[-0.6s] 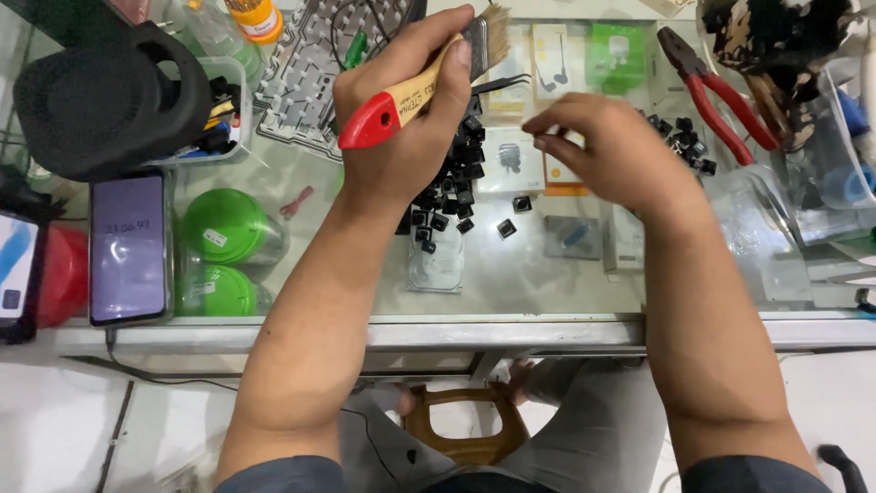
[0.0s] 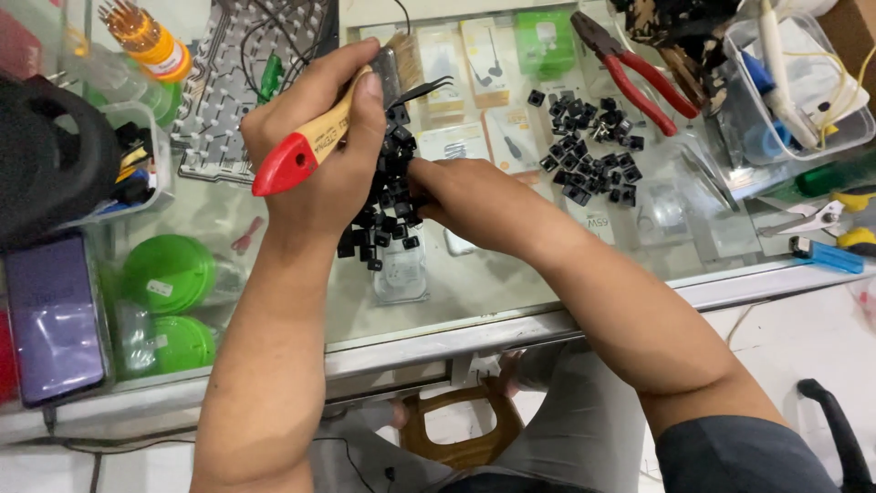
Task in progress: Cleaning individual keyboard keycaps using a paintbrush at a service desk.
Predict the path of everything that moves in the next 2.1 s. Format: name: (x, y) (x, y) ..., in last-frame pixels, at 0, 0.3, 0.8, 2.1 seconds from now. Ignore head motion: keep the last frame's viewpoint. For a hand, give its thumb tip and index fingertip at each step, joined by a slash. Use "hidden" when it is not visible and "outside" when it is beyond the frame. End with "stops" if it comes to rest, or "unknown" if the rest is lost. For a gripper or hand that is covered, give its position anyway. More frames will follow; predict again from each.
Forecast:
paintbrush with red-tipped wooden handle: (339, 120) (343, 119) (388, 127) (352, 117)
black keycap: (470, 158) (477, 131) (490, 83) hidden
left hand: (365, 78)/(371, 49) (373, 79)/(375, 49) (429, 110)/(433, 76) (372, 88)/(377, 63)
right hand: (424, 213)/(425, 197) (524, 97)/(525, 78) (494, 81)/(489, 74) (514, 41)/(482, 40)

